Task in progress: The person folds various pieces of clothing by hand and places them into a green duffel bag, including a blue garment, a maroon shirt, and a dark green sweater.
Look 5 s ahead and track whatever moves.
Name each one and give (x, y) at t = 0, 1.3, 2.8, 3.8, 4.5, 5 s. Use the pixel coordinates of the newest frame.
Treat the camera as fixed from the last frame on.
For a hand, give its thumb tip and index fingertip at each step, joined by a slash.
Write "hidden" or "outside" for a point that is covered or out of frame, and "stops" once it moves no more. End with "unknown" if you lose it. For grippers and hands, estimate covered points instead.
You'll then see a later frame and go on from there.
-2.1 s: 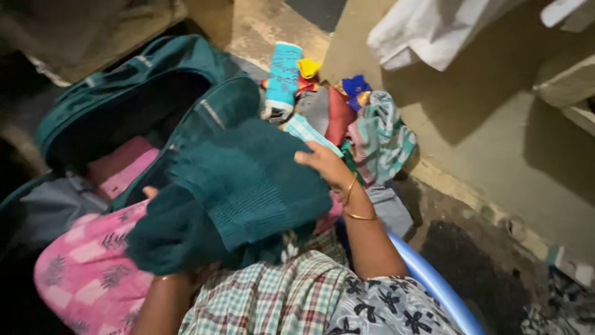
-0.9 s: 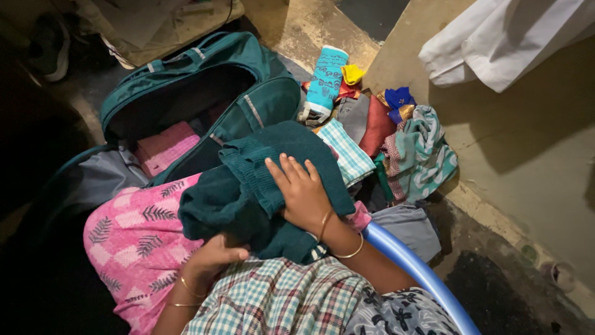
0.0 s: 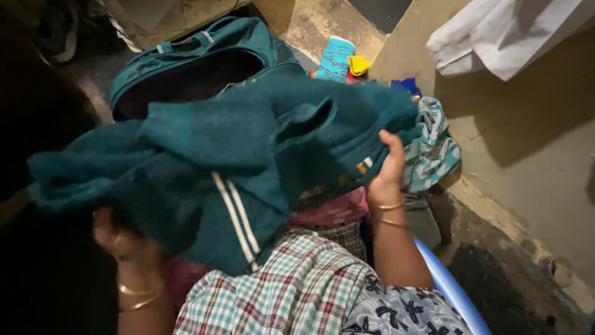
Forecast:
dark green sweater: (232, 163) (225, 186) (213, 199) (203, 196) (211, 191) (224, 195)
left hand: (106, 205)/(120, 175) (46, 252)/outside (195, 230)/(172, 194) (221, 227)/(200, 189) (216, 224)/(199, 194) (153, 246)/(88, 248)
right hand: (383, 136)/(373, 123) (298, 144)/(296, 131) (280, 164)/(288, 132) (318, 160)/(328, 133) (315, 134)/(340, 102) (248, 165)/(248, 146)

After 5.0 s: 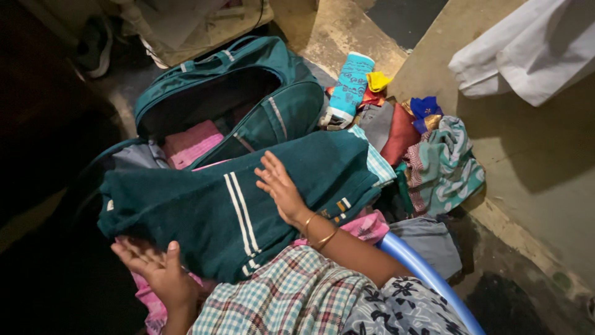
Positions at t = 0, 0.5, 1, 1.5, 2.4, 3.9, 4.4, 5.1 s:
dark green sweater: (244, 200) (244, 201) (245, 193) (282, 188) (244, 198) (290, 191) (291, 189) (291, 166)
left hand: (176, 245)/(118, 243) (168, 215)/(152, 197) (188, 216)/(163, 193) (248, 226)/(239, 202) (166, 225)/(156, 211) (270, 197)/(271, 165) (239, 181)/(235, 158) (327, 257)/(316, 204)
right hand: (267, 173)/(268, 155) (261, 175)/(263, 154) (218, 241)/(211, 203) (237, 232)/(226, 213) (236, 205)/(230, 181) (250, 219)/(244, 194) (249, 196)/(241, 193) (320, 170)/(312, 152)

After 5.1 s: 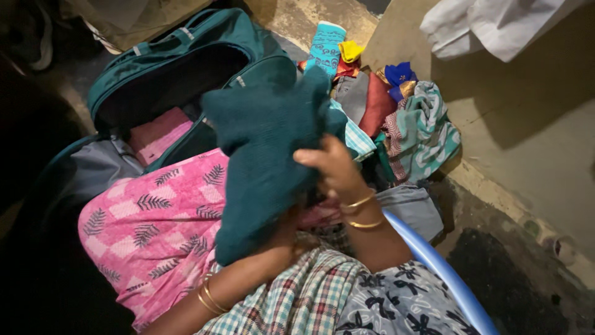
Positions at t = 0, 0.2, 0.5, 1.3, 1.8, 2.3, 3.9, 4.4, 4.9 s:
dark green sweater: (270, 154) (299, 158) (304, 161) (311, 157) (305, 165) (308, 165) (216, 193) (214, 182) (209, 162)
left hand: (317, 243)/(301, 190) (330, 268)/(329, 232) (286, 262)/(309, 251) (246, 105)/(241, 109) (237, 113)/(221, 97) (287, 176)/(267, 130) (185, 213)/(143, 180) (175, 214)/(129, 183) (142, 220)/(115, 204)
right hand: (300, 156)/(291, 136) (362, 135)/(350, 124) (368, 133)/(368, 121) (295, 219)/(280, 212) (333, 170)/(330, 157) (355, 135)/(371, 111) (324, 130)/(351, 109) (226, 102)/(217, 70) (270, 6)/outside

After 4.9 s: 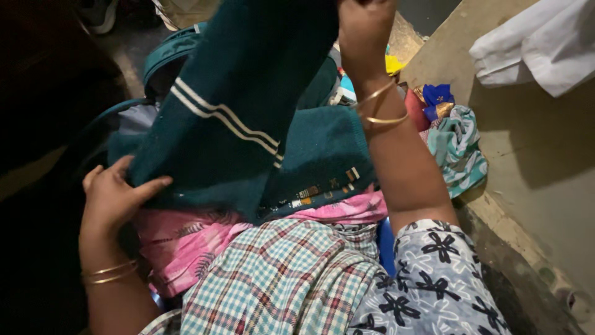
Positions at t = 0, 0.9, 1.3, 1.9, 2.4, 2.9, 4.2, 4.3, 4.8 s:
dark green sweater: (246, 140) (255, 146) (254, 148) (249, 162) (250, 159) (267, 148) (330, 147) (333, 147) (336, 159)
left hand: (169, 185)/(145, 165) (261, 198)/(255, 162) (260, 192)/(250, 175) (290, 198)/(277, 168) (184, 204)/(143, 190) (248, 170)/(239, 155) (339, 218)/(342, 164) (342, 224)/(347, 169) (344, 234)/(345, 180)
right hand: outside (334, 66)/(344, 35) (334, 70)/(346, 40) (265, 162)/(250, 138) (242, 187)/(237, 152) (264, 175)/(259, 145) (353, 197)/(357, 193) (363, 182)/(367, 183) (291, 136)/(287, 112)

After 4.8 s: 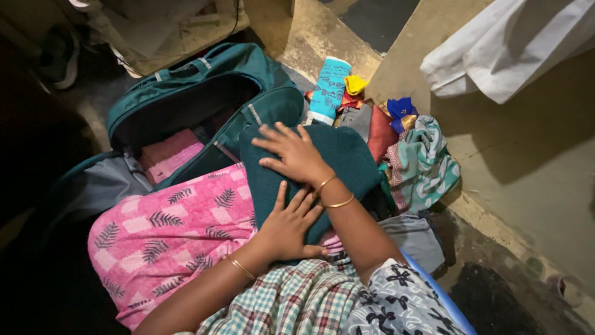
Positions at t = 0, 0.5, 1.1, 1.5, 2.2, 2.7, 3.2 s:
dark green sweater: (309, 181) (300, 178) (303, 178) (311, 159) (309, 187) (318, 187) (297, 92)
green duffel bag: (203, 116) (203, 116) (203, 116) (203, 116) (203, 116) (168, 109) (166, 114)
left hand: (326, 254)/(321, 200) (282, 194)/(253, 157) (280, 185)/(264, 161) (281, 160)/(290, 156) (290, 213)/(252, 168) (203, 143)/(179, 124) (248, 189)/(236, 161)
right hand: (262, 164)/(257, 142) (283, 163)/(289, 132) (358, 175)/(368, 161) (396, 187)/(387, 194) (348, 183)/(332, 175) (348, 189)/(342, 184) (305, 125)/(317, 88)

